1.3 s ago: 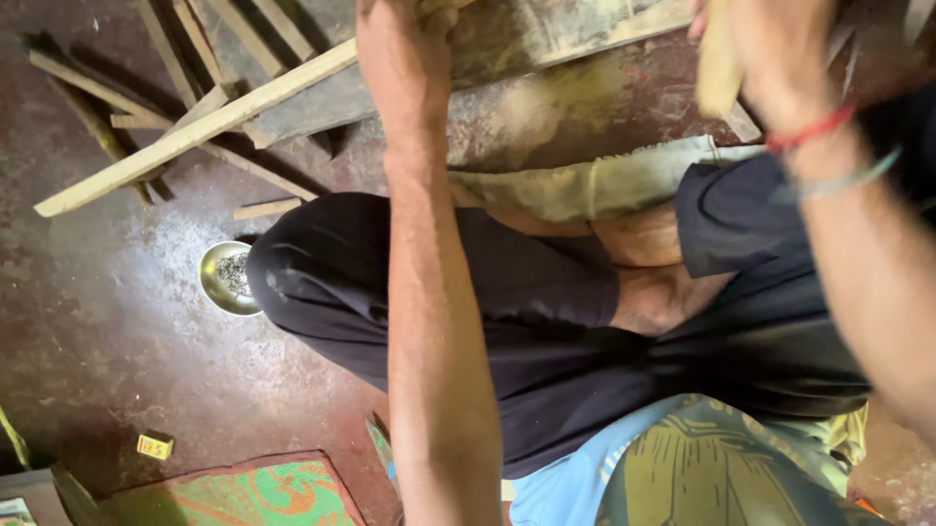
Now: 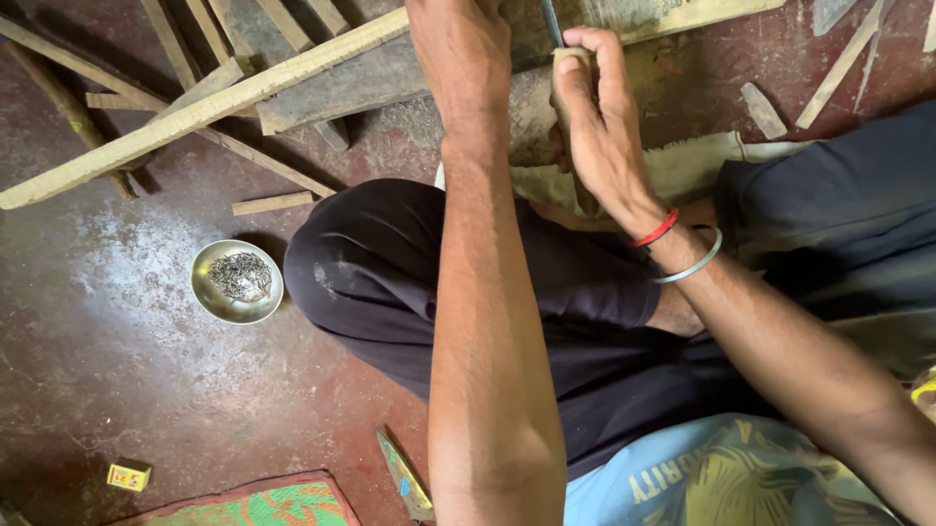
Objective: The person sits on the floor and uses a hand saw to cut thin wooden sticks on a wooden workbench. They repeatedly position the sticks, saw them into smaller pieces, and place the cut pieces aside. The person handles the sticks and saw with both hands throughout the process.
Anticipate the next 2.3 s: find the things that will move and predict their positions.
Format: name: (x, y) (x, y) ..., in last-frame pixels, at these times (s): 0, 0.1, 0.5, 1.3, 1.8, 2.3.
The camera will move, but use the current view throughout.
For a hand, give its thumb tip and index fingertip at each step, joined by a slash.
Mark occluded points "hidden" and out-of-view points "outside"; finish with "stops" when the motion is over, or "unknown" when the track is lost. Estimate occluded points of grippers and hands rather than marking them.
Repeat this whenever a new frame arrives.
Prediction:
hand saw with wooden handle: (569, 70) (567, 70) (562, 76) (554, 82) (541, 39) (535, 15)
long thin wooden stick: (241, 96) (244, 96) (241, 101) (236, 105) (239, 101) (243, 116)
left hand: outside/(479, 5) outside outside outside outside outside
right hand: (563, 66)/(564, 42) (561, 65)/(562, 41) (568, 69)/(560, 42) (568, 75)/(565, 71) (544, 40)/(545, 45) (555, 25)/(550, 28)

